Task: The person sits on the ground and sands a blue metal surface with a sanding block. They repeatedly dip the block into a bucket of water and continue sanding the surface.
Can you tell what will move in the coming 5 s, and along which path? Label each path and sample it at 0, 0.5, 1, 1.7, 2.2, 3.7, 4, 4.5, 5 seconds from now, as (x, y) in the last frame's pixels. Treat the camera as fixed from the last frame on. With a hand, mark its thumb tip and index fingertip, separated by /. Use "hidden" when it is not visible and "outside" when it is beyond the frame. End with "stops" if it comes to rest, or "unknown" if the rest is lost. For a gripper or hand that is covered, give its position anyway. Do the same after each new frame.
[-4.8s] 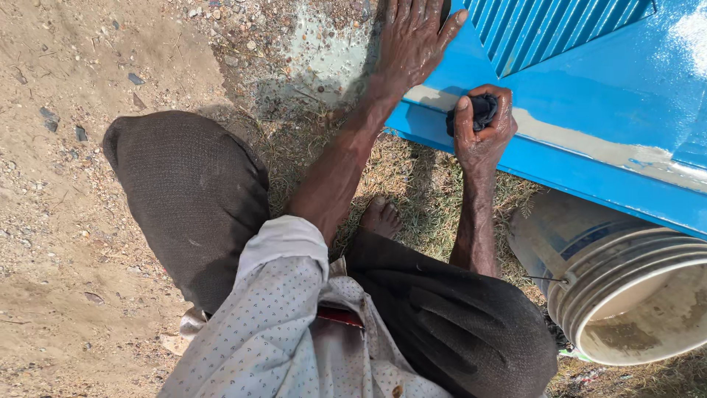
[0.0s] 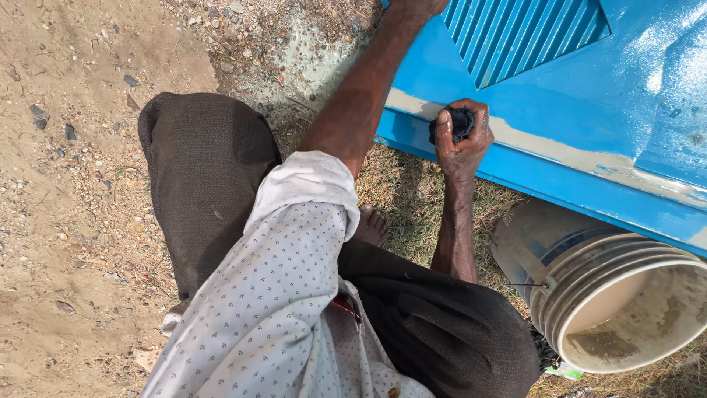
dark sanding block: hidden hidden (413, 38) hidden hidden (426, 36) (385, 44) (336, 58) (331, 57)
right hand: (444, 110)/(456, 108) (445, 108)/(458, 106) (446, 107)/(459, 106) (447, 108)/(460, 107) (448, 108)/(459, 106) (448, 102)/(461, 103) (456, 99)/(470, 94) (391, 60)/(398, 22) unknown

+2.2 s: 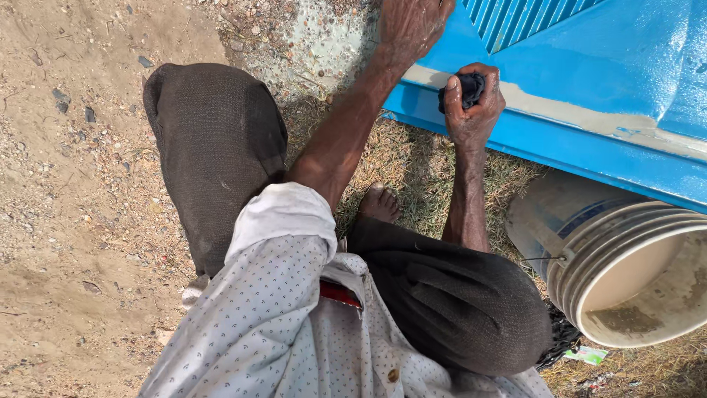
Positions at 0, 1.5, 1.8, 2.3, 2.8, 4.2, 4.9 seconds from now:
dark sanding block: hidden (428, 5) (385, 16) (335, 33) (330, 32) (325, 35) (380, 49)
dark wet rag: (466, 91) (464, 97) (464, 82) hidden hidden hidden (423, 117)
left hand: (443, 6)/outside (440, 17)/outside (396, 48)/(381, 11) (333, 54)/(331, 30) (322, 54)/(325, 31) (320, 48)/(321, 34) (397, 81)/(371, 46)
right hand: (451, 77)/(463, 75) (451, 71)/(465, 71) (459, 66)/(474, 61) (390, 27)/outside unknown

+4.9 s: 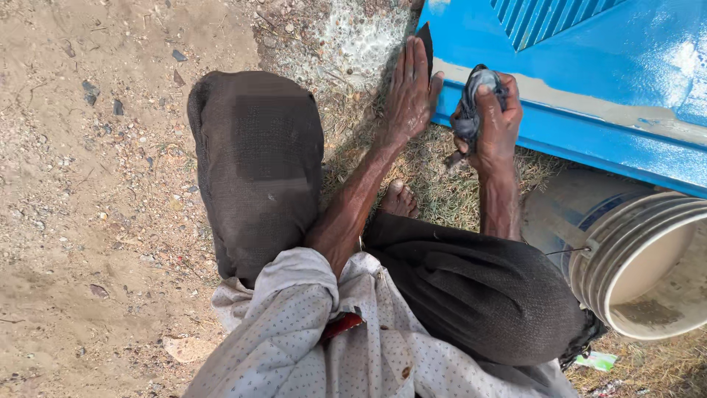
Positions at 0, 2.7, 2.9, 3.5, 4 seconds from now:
dark sanding block: (423, 46) hidden outside (426, 45) outside
dark wet rag: (476, 105) (551, 61) (557, 61) (543, 67) (549, 62)
left hand: (437, 77)/(414, 44) outside (460, 26)/outside (445, 55)/(425, 24) (466, 2)/outside
right hand: (476, 95)/(471, 96) (555, 52)/(569, 51) (559, 54)/(571, 53) (548, 53)/(559, 52) (553, 48)/(565, 48)

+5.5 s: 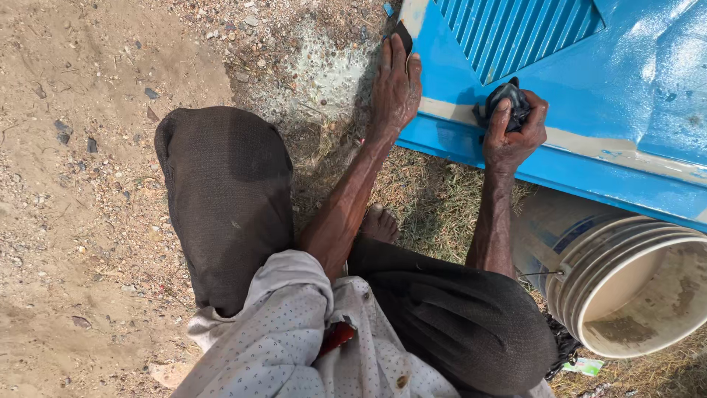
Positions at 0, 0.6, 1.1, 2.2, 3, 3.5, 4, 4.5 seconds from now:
dark sanding block: (402, 40) (352, 91) (340, 80) (428, 114) (431, 108) (426, 117) stops
dark wet rag: (505, 107) outside hidden (506, 219) (475, 209) (472, 208) (468, 210) (465, 208)
left hand: (417, 49)/(396, 25) (354, 102)/(350, 83) (337, 87)/(340, 72) (440, 141)/(425, 113) (437, 135)/(425, 111) (431, 137)/(426, 113) stops
right hand: (509, 92)/(522, 89) outside unknown

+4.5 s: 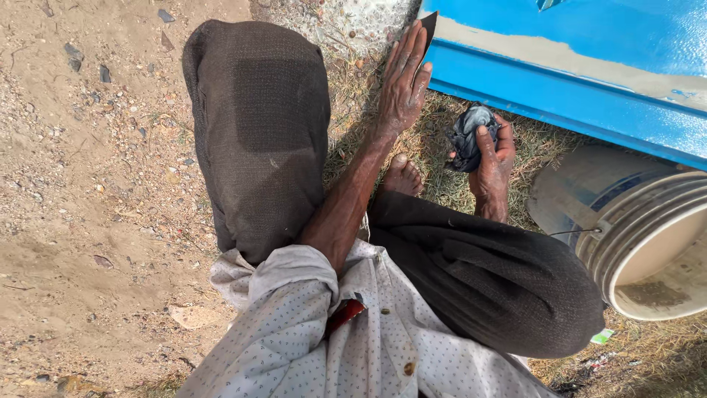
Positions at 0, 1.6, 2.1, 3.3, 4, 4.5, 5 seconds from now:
dark sanding block: (428, 29) (427, 57) (471, 140) (430, 26) outside outside outside
dark wet rag: (472, 137) hidden (493, 50) (538, 212) (637, 250) hidden hidden
left hand: (432, 52)/(429, 17) (430, 85)/(427, 57) (466, 150)/(467, 145) outside/(422, 1) outside outside outside

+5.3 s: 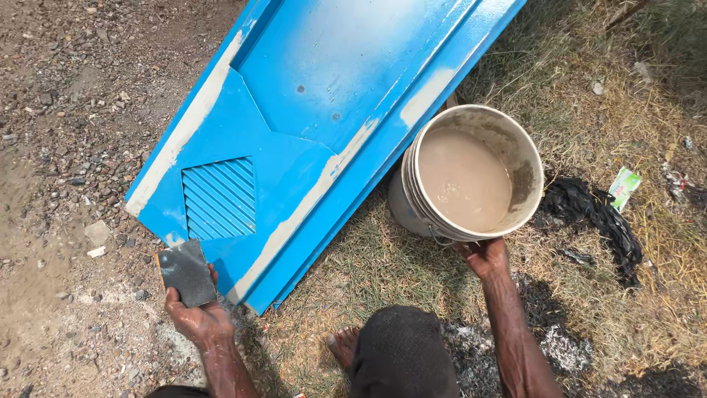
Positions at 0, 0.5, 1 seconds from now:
dark sanding block: (187, 274) (128, 266) (90, 304)
white plastic bucket: (467, 175) (469, 173) (493, 122)
left hand: (169, 291)/(174, 270) (134, 269)/(143, 245) (47, 303)/(90, 280)
right hand: (488, 222)/(475, 221) (505, 222)/(500, 224) (565, 132)/(564, 138)

